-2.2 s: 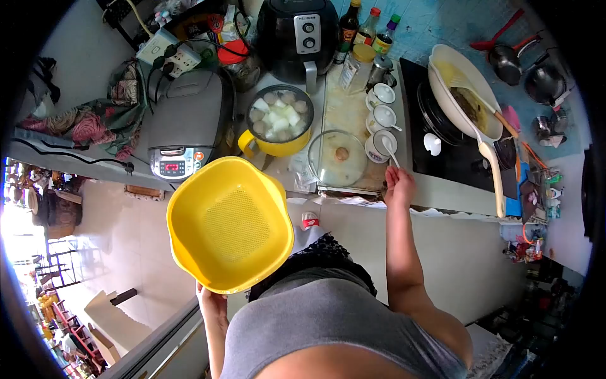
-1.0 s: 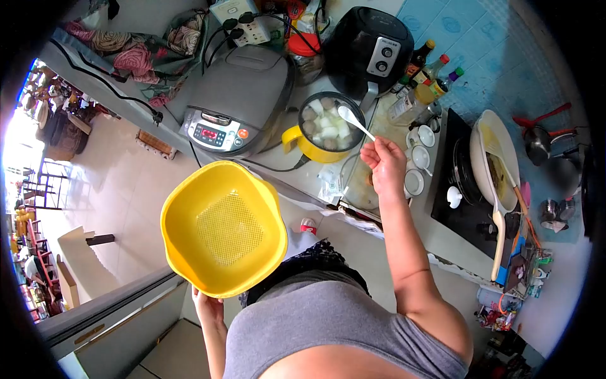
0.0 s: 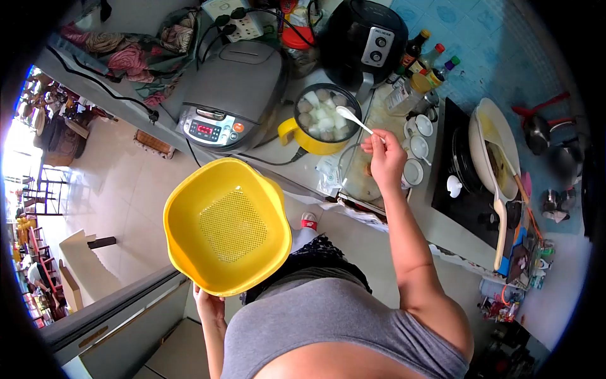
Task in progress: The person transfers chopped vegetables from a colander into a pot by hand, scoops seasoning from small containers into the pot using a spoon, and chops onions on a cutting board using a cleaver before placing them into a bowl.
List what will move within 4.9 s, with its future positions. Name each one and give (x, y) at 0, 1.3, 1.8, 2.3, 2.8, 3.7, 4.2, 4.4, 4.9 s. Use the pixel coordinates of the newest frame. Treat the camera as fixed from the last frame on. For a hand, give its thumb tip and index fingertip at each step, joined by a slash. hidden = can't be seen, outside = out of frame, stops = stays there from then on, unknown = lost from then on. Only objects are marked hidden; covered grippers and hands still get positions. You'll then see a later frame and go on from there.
yellow plastic colander: (227, 226) (253, 212) (241, 216) (247, 212) (257, 208) (257, 204) (253, 207) (248, 212) (245, 210)
small white spoon: (353, 119) (418, 184) (362, 131) (362, 132) (379, 136) (405, 180) (399, 149) (388, 131) (416, 184)
left hand: (209, 281)/(204, 271) (217, 261)/(215, 250) (213, 267)/(209, 257) (213, 262)/(210, 252) (220, 260)/(218, 247) (219, 251)/(217, 242) (217, 258)/(214, 247) (216, 263)/(211, 254) (212, 259)/(209, 250)
right hand: (373, 136)/(371, 132) (426, 200)/(423, 198) (382, 144)/(378, 143) (379, 145)/(376, 144) (398, 157)/(393, 155) (420, 187)/(416, 185) (415, 171)/(410, 170) (407, 155)/(403, 152) (419, 197)/(419, 196)

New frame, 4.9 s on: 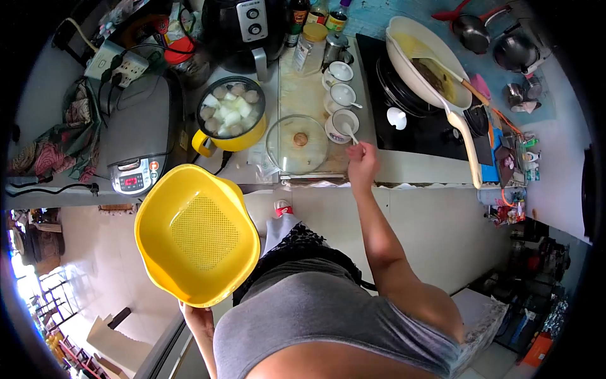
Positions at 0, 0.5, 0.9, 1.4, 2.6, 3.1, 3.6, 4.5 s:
yellow plastic colander: (197, 234) (200, 232) (195, 240) (189, 250) (195, 231) (181, 249) (169, 261) (145, 268)
small white spoon: (350, 134) (353, 125) (267, 97) (228, 102) hidden hidden hidden hidden
small white jar lid: (397, 118) (397, 118) (397, 118) (397, 118) (363, 108) (341, 122) (343, 122) (346, 122)
left hand: (189, 292)/(184, 285) (190, 290)/(186, 282) (192, 300)/(187, 292) (195, 307)/(189, 300) (186, 294)/(183, 286) (186, 306)/(181, 298) (180, 307)/(179, 298) (168, 324)/(164, 314)
right hand: (359, 145)/(360, 144) (368, 137)/(365, 136) (296, 107)/(291, 106) (250, 108)/(248, 105) (370, 104)/(375, 106) (342, 119)/(350, 118) (339, 132)/(342, 123) (388, 87)/(381, 63)

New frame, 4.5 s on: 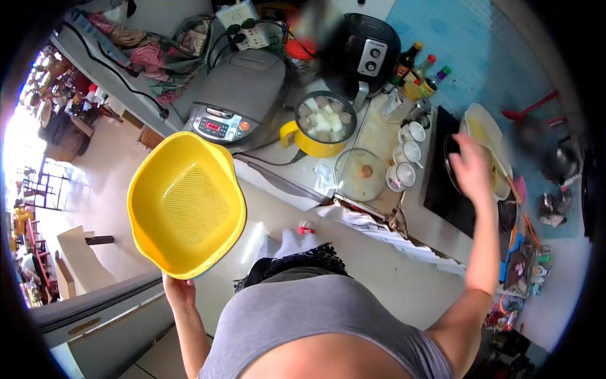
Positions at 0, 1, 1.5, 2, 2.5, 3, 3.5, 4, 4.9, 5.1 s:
yellow plastic colander: (187, 204) (441, 307) (488, 303) (498, 262) (512, 266) stops
steel cleaver: hidden hidden (522, 247) (522, 247) (522, 247) (524, 246) (524, 267) (522, 267) (524, 249) (529, 253)
left hand: (171, 265)/(173, 254) (431, 314)/(432, 309) (486, 298)/(486, 296) (501, 280)/(501, 272) (518, 287)/(520, 283) (522, 271)/(525, 266) (519, 276)/(520, 270) (521, 272)/(523, 267) (524, 271)/(526, 267) (519, 278)/(519, 276)
right hand: (456, 156)/(458, 138) (456, 337)/(454, 335) (498, 325)/(497, 323) (507, 315)/(505, 314) (529, 264)/(532, 258) (529, 255)/(529, 249) (526, 278)/(524, 277) (525, 279)/(523, 276) (527, 259)/(528, 252) (530, 264)/(530, 258)

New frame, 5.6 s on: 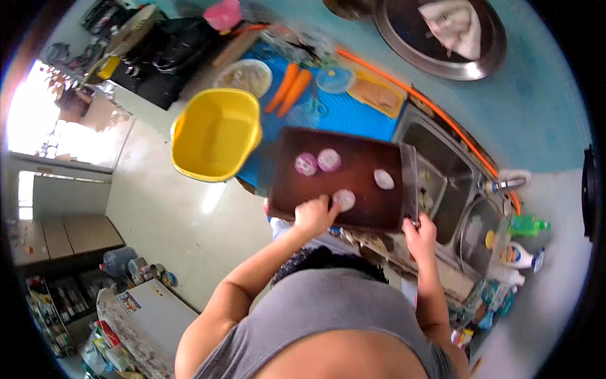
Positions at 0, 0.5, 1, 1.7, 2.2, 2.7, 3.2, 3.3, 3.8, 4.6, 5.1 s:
steel cleaver: (409, 184) (383, 198) (382, 188) (392, 186) (358, 144) (353, 135) (353, 135) (353, 135) (353, 135) (425, 175) (408, 183)
pink plastic cup: (223, 14) (223, 14) (223, 14) (283, 3) (435, 99) (464, 191) (464, 189) (459, 184) (450, 125) (355, 109) (355, 109)
left hand: (338, 203)/(323, 205) (344, 195)/(333, 194) (231, 52)/(230, 55) (257, 15)/(258, 17) (395, 100)/(392, 101) (459, 180)/(454, 181) (462, 183)/(456, 183) (458, 188)/(454, 184) (441, 143)/(442, 132) (325, 133)/(321, 126) (385, 177)/(375, 173)
right hand: (406, 220)/(409, 213) (388, 231)/(388, 223) (374, 220)/(378, 214) (379, 205)/(389, 196) (399, 166)/(389, 158) (485, 194)/(492, 186) (486, 187)/(485, 190) (489, 196)/(489, 197) (436, 196)/(443, 178) (439, 209)/(427, 216) (417, 215)/(408, 219)

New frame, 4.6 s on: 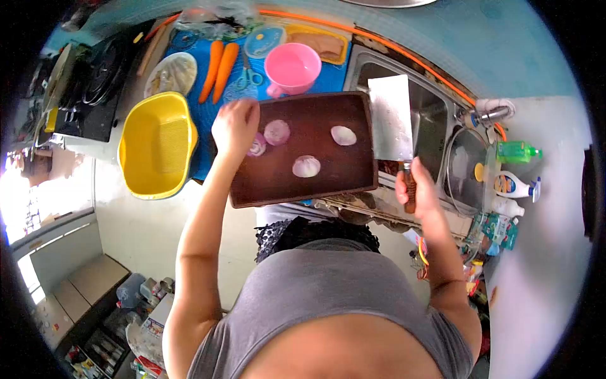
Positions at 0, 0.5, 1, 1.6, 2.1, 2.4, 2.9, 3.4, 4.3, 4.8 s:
steel cleaver: (391, 119) (374, 132) (337, 137) (355, 143) (333, 124) (331, 124) (320, 122) (367, 132) (343, 130) (349, 131)
pale onion wedge: (344, 135) (347, 137) (338, 136) (335, 131) (328, 134) (328, 133) (329, 131) (324, 151) stops
left hand: (258, 108)/(253, 101) (344, 133)/(333, 130) (330, 127)/(317, 129) (329, 141)/(320, 124) (319, 130)/(311, 138) (314, 135)/(311, 137) (315, 138)/(312, 141) (312, 116)/(311, 108) (329, 130)/(324, 126) (325, 134)/(322, 134)
right hand: (413, 161)/(401, 170) (389, 172)/(381, 176) (365, 172)/(362, 170) (373, 176)/(374, 181) (361, 151)/(367, 159) (358, 150)/(366, 158) (349, 148)/(354, 155) (378, 167)/(382, 168) (367, 162)/(371, 168) (368, 164)/(373, 172)

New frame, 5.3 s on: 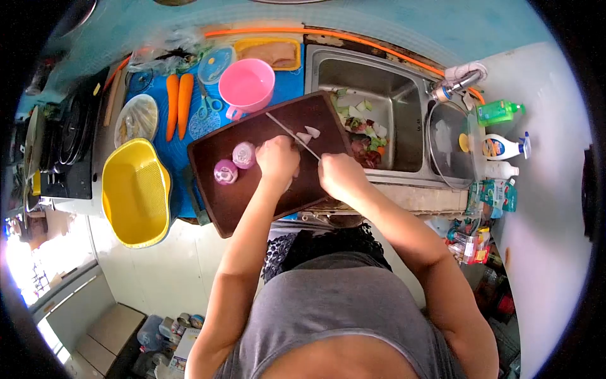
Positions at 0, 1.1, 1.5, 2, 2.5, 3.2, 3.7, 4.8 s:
steel cleaver: (293, 135) (339, 146) (340, 148) (343, 152) (341, 152) (343, 152) (340, 152) (314, 154)
cut onion pieces: (305, 137) (308, 141) (307, 138) (312, 137) (245, 78) (252, 84) stops
left hand: (291, 151)/(289, 149) (301, 149)/(302, 139) (299, 149)/(301, 136) (314, 142)/(309, 131) (261, 82)/(250, 78) (300, 129)/(290, 120) (292, 164)/(293, 152) (294, 158)/(292, 157)
right hand: (326, 167)/(328, 170) (353, 170)/(357, 179) (356, 174)/(360, 184) (356, 177)/(360, 186) (355, 179)/(361, 188) (356, 179)/(360, 188) (352, 190)/(353, 190) (339, 186)/(344, 190)

